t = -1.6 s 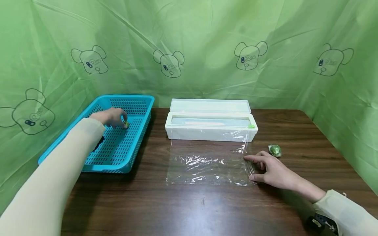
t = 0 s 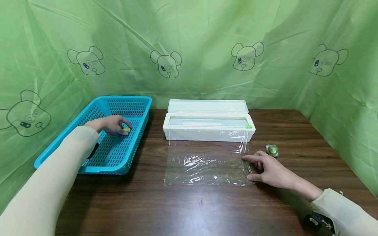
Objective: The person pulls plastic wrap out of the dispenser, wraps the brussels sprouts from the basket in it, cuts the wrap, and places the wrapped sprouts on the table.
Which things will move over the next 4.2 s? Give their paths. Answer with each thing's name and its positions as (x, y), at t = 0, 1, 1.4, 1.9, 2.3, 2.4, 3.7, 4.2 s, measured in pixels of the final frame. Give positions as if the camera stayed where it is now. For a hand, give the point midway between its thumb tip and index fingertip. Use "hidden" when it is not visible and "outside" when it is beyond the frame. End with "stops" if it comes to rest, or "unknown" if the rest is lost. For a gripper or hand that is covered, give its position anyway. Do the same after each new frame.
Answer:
green brussels sprout: (126, 130) (122, 127) (126, 123) (143, 126) (165, 139) (172, 143) (210, 175) (209, 174)
left hand: (127, 131) (121, 128) (126, 124) (142, 129) (164, 141) (169, 146) (210, 179) (210, 178)

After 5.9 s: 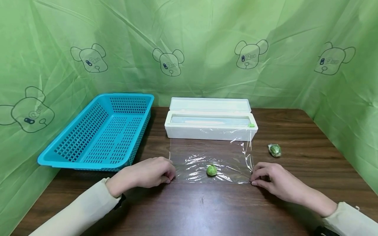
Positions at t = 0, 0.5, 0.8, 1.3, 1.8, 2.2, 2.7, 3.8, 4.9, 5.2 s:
green brussels sprout: (211, 170) (211, 170) (211, 170) (211, 170) (213, 171) (213, 170) (213, 169) (212, 165) (212, 160) (211, 158)
clear plastic wrap sheet: (210, 159) (210, 157) (210, 156) (211, 157) (211, 156) (212, 154) (213, 153) (212, 148) (212, 145) (211, 144)
left hand: (165, 183) (166, 175) (167, 169) (169, 164) (208, 179) (213, 173) (213, 169) (212, 162) (209, 160) (207, 157)
right hand: (252, 185) (252, 179) (252, 174) (250, 172) (249, 172) (249, 171) (227, 172) (213, 169) (214, 161) (213, 160)

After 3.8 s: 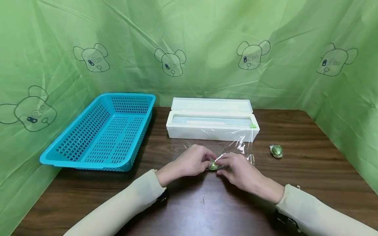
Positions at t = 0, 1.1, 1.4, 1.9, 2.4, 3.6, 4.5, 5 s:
green brussels sprout: (213, 166) (213, 160) (212, 159) (212, 156) (211, 152) (211, 146) stops
clear plastic wrap sheet: (214, 148) (213, 145) (213, 144) (213, 142) (213, 139) stops
left hand: (213, 163) (210, 161) (208, 158) (209, 159) (210, 154) (209, 150) (209, 147) (209, 146)
right hand: (215, 170) (215, 162) (214, 160) (213, 157) (213, 152) (212, 147) (214, 148) (212, 146)

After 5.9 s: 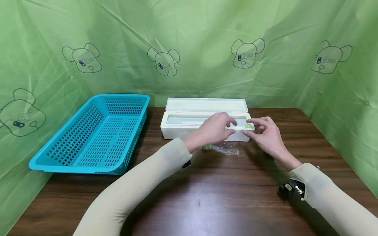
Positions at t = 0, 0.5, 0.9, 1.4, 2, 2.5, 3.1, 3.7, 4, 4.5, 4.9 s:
green slide cutter: (248, 125) (248, 125) (248, 125) (252, 127) (251, 127) (251, 127) (249, 126) (246, 125) (237, 125) (220, 124) (211, 124)
left hand: (236, 129) (245, 124) (247, 127) (254, 123) (253, 125) (253, 127) (249, 127) (246, 126) (236, 126) (219, 125) (210, 125)

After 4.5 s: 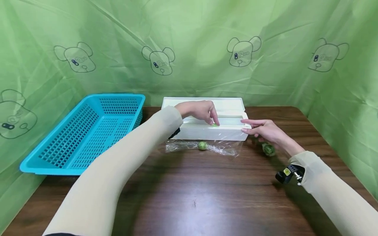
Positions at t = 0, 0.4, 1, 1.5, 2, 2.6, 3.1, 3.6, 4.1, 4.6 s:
green slide cutter: (216, 125) (207, 124) (198, 124) (185, 124) (174, 124) (171, 124) (169, 124) (166, 125) stops
left hand: (214, 125) (205, 125) (196, 125) (183, 125) (173, 125) (169, 125) (167, 125) (165, 125) stops

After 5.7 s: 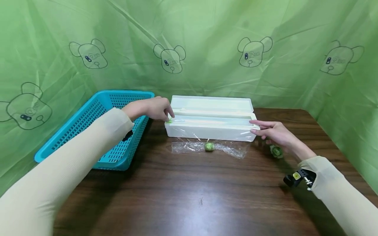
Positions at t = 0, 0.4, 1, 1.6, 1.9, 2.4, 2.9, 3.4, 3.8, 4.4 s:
left hand: (169, 120) (179, 132) (171, 134) (171, 130) (173, 129) (173, 132) (175, 136) (174, 141) (173, 145) (179, 144)
right hand: (251, 125) (252, 125) (253, 128) (253, 128) (252, 129) (253, 133) (253, 138) (248, 146) (246, 150) (244, 148)

